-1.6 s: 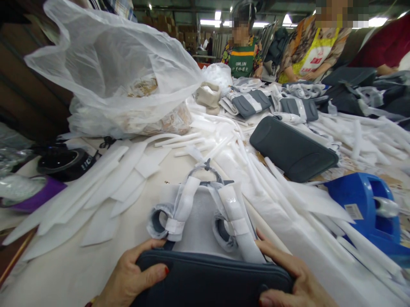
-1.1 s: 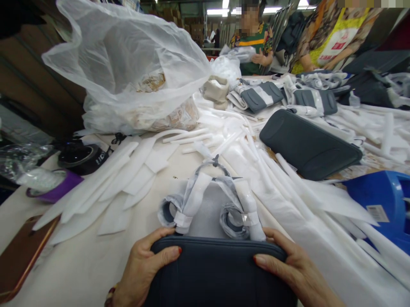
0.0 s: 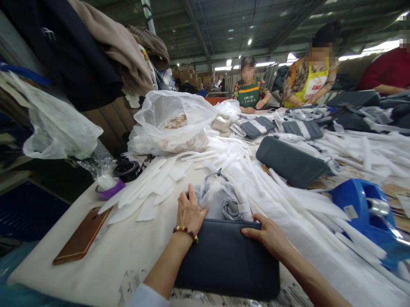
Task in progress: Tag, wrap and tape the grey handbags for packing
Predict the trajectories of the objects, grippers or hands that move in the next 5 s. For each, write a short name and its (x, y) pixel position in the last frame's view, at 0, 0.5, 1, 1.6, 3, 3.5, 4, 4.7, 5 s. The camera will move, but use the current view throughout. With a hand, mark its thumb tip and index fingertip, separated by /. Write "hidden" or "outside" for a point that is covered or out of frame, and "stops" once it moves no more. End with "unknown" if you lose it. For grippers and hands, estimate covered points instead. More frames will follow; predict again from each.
dark grey handbag with wrapped handles: (225, 249) (225, 248) (227, 248) (225, 247) (222, 230) (227, 224) (231, 220) (226, 225) (224, 226)
left hand: (204, 206)/(191, 185) (200, 204)/(197, 199) (208, 201)/(203, 192) (226, 205)/(224, 206) (220, 185)/(224, 181) unknown
right hand: (245, 228)/(249, 224) (246, 229)/(249, 225) (246, 229)/(249, 226) (242, 218)/(253, 225) (233, 230)/(229, 224) unknown

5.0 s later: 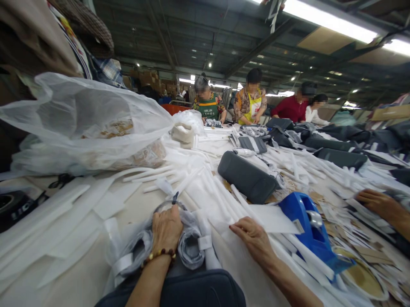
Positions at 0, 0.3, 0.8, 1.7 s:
dark grey handbag with wrapped handles: (176, 288) (177, 289) (173, 291) (172, 278)
translucent white wrapping strip: (236, 252) (232, 254) (228, 256) (221, 249)
right hand: (231, 225)/(232, 234) (227, 241)/(231, 246) (208, 223)/(211, 223) (217, 237)/(205, 226)

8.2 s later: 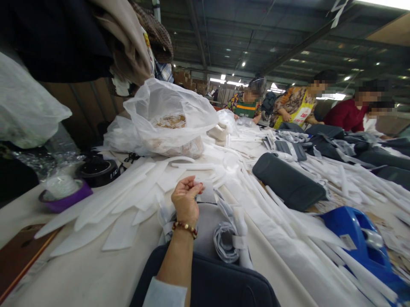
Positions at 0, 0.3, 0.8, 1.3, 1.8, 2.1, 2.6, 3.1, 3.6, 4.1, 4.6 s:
dark grey handbag with wrapped handles: (206, 280) (206, 280) (199, 270) (200, 284) (199, 302) outside outside outside outside (227, 293) (228, 291)
translucent white wrapping strip: (205, 194) (206, 194) (209, 195) (216, 227) (209, 240) (210, 263) outside outside outside outside outside
left hand: (201, 184)/(194, 178) (203, 186)/(198, 179) (207, 187)/(202, 181) (214, 242)/(208, 214) (203, 277)/(204, 247) (207, 281)/(199, 231) (198, 257)/(203, 236) (194, 298)/(209, 277) outside/(208, 279) outside/(222, 263) outside/(224, 266)

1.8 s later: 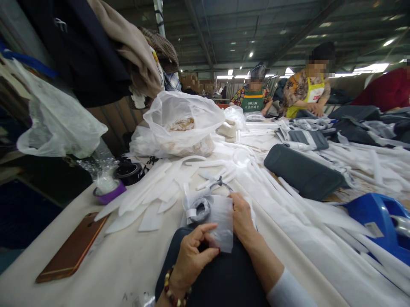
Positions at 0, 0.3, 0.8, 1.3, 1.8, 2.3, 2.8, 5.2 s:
dark grey handbag with wrapped handles: (215, 269) (215, 270) (218, 282) (223, 277) (227, 278) (238, 265) stops
translucent white wrapping strip: (221, 223) (222, 240) (213, 280) (214, 278) (215, 289) (241, 289) (242, 289) outside
left hand: (216, 250)/(217, 228) (219, 251)/(212, 215) (211, 234)/(215, 219) (210, 266)/(222, 251) outside/(222, 254) outside/(234, 243) outside/(235, 245) (242, 301)/(240, 248)
right hand: (229, 204)/(224, 207) (224, 215)/(215, 211) (217, 269)/(212, 249) outside outside outside outside outside

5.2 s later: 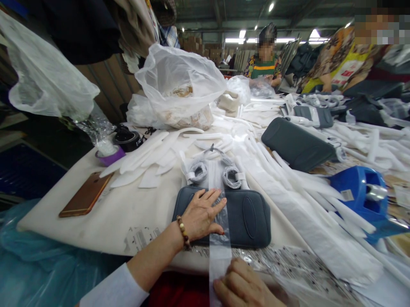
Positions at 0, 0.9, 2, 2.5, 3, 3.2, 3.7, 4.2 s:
translucent white wrapping strip: (220, 237) (219, 214) hidden hidden hidden (219, 202) stops
piece of clear tape: hidden hidden hidden outside (401, 242) (321, 225) (215, 203) (218, 200)
left hand: (223, 236)/(226, 203) (204, 225)/(220, 192) unknown
right hand: (225, 282)/(218, 284) (216, 210)/(219, 214) (397, 202)/(396, 215) outside/(406, 221) (392, 243)/(401, 259) (308, 249)/(311, 259) (220, 203)/(221, 203) (223, 192)/(221, 193)

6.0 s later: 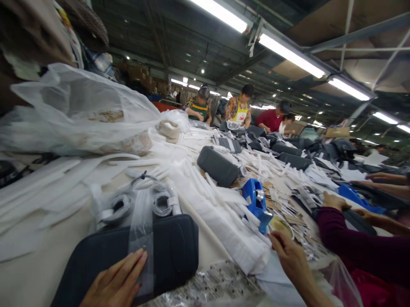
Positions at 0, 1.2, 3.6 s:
piece of clear tape: (268, 230) (138, 239) hidden
left hand: (136, 282)/(151, 256) (133, 281)/(145, 270) unknown
right hand: (267, 235)/(268, 239) (143, 228)/(139, 232) (275, 190)/(277, 191)

